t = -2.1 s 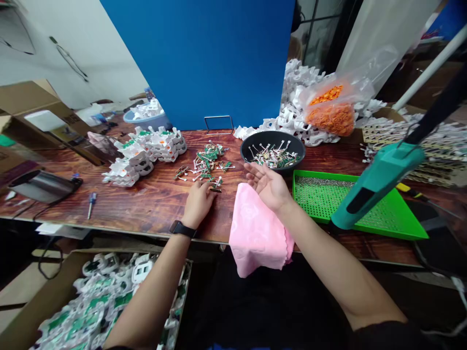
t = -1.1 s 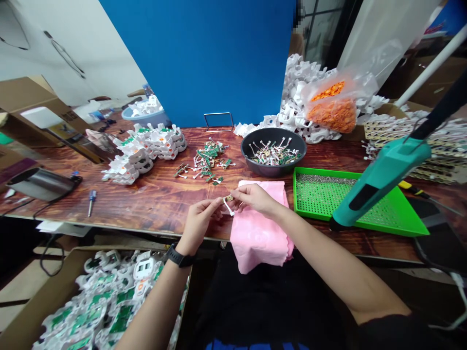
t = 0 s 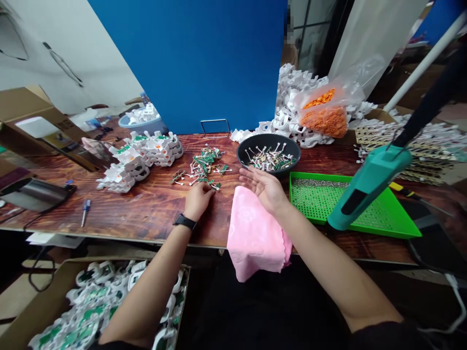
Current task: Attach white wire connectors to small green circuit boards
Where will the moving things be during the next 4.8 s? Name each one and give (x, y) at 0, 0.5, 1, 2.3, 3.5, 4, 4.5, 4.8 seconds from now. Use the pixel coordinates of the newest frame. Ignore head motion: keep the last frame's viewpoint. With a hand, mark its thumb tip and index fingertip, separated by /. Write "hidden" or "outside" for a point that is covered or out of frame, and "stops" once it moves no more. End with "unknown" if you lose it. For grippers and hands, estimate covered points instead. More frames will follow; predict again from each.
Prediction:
small green circuit board with white wire: (213, 187) (223, 200) (225, 202) (252, 176) hidden hidden hidden hidden
small green circuit board with white wire: hidden hidden hidden (230, 204) (220, 205) (223, 204) hidden hidden
left hand: (216, 190)/(212, 192) (217, 205)/(218, 207) (220, 204)/(220, 210) (223, 206)/(221, 194) (222, 211)/(223, 208) (220, 211)/(221, 208) (211, 192)/(211, 187) (215, 191)/(211, 185)
right hand: (254, 174)/(250, 168) (230, 199)/(223, 197) (229, 195)/(231, 201) (255, 167)/(250, 174) (227, 202)/(223, 198) (226, 204)/(227, 205) (252, 172)/(252, 163) (241, 182)/(239, 177)

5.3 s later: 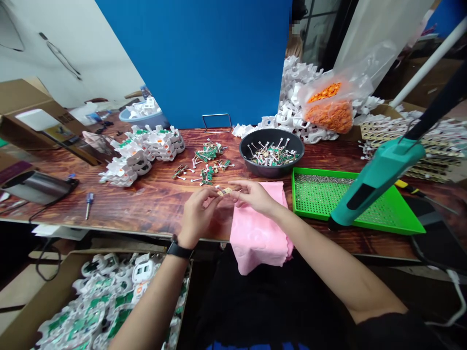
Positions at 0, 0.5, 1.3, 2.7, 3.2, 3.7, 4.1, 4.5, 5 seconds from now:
left hand: (220, 199)/(219, 200) (224, 207)/(222, 205) (216, 189)/(213, 180) (219, 195)/(222, 188) (222, 196)/(226, 196) (224, 196)/(227, 198) (225, 206)/(225, 206) (219, 206)/(220, 203) (220, 208)/(219, 203)
right hand: (230, 193)/(228, 186) (228, 199)/(225, 198) (258, 163)/(258, 154) (235, 187)/(234, 187) (231, 192)/(228, 196) (230, 193)/(233, 200) (261, 160)/(248, 169) (228, 204)/(223, 198) (226, 205)/(226, 202)

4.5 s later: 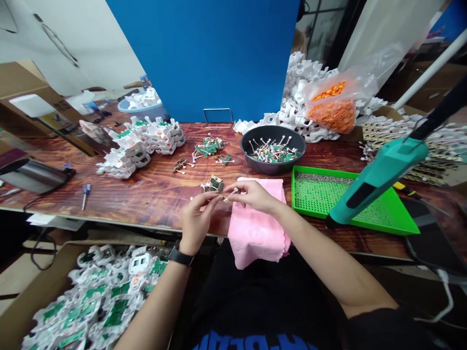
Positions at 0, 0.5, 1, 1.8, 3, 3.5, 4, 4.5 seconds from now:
left hand: (219, 200)/(220, 197) (219, 202)/(219, 198) (221, 201)/(220, 197) (220, 201)/(206, 195) (225, 204)/(220, 185) (222, 200)/(225, 198) (215, 190)/(218, 182) (225, 197)/(222, 198)
right hand: (228, 198)/(223, 193) (226, 200)/(226, 197) (227, 199)/(226, 198) (226, 199)/(225, 196) (228, 193)/(226, 192) (229, 194)/(228, 190) (262, 157)/(259, 158) (241, 178)/(237, 182)

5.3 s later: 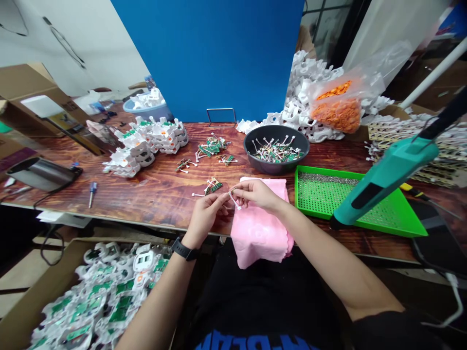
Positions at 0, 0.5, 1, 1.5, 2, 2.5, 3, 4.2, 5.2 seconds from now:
small green circuit board with white wire: (217, 186) (217, 186) (217, 186) (228, 191) (229, 193) (230, 193) hidden hidden hidden
left hand: (228, 197)/(230, 204) (229, 196)/(230, 204) (214, 192)/(210, 184) (222, 199)/(226, 196) (224, 192)/(224, 203) (228, 195)/(228, 204) (230, 198)/(228, 198) (224, 193)/(227, 201) (213, 198)/(210, 200)
right hand: (232, 193)/(231, 196) (232, 195)/(230, 196) (256, 167)/(258, 152) (232, 188)/(233, 199) (231, 193)/(231, 196) (231, 195)/(230, 195) (252, 171)/(249, 166) (231, 195)/(232, 200) (240, 180)/(238, 188)

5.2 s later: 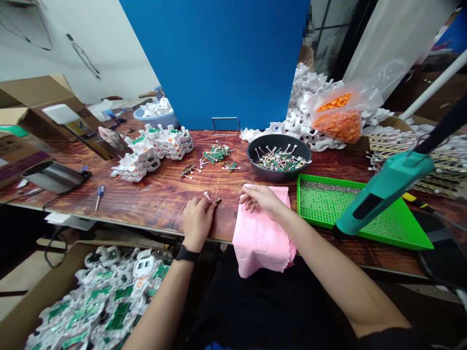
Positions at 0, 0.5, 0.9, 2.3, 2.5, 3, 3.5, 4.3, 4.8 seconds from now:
small green circuit board with white wire: (216, 201) (230, 204) (232, 207) hidden hidden hidden hidden hidden hidden
small green circuit board with white wire: hidden hidden hidden hidden hidden (214, 193) (210, 192) (230, 204) (229, 205)
left hand: (215, 204)/(212, 206) (229, 212)/(224, 202) (229, 208)/(231, 213) (236, 172)/(234, 161) (231, 181)/(234, 176) (213, 201)/(212, 200) (211, 193)/(210, 193) (228, 206)/(230, 217) (228, 208)/(231, 214)
right hand: (243, 187)/(241, 195) (233, 201)/(233, 206) (232, 208)/(231, 206) (257, 173)/(253, 169) (256, 175)/(253, 173) (250, 182)/(247, 181) (247, 183)/(245, 183) (234, 200)/(234, 209) (232, 203)/(233, 208)

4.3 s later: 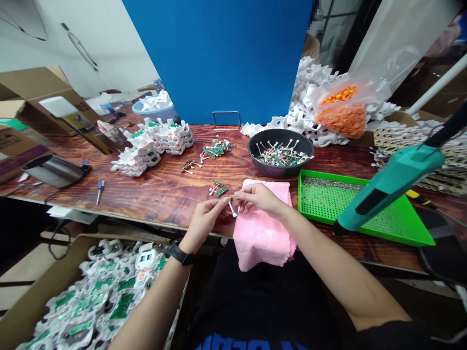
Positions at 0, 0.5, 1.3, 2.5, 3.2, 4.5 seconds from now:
small green circuit board with white wire: (221, 192) (221, 192) (220, 188) (234, 195) hidden hidden
small green circuit board with white wire: (218, 185) (218, 185) (218, 185) (218, 185) (217, 183) (233, 193)
left hand: (229, 201)/(230, 212) (229, 203)/(232, 209) (221, 193)/(220, 194) (231, 199)/(236, 201) (219, 185)/(218, 189) (231, 197)/(234, 200)
right hand: (235, 194)/(234, 204) (233, 198)/(234, 203) (258, 169)/(253, 165) (235, 193)/(233, 197) (246, 180)/(243, 177) (236, 191)/(234, 194)

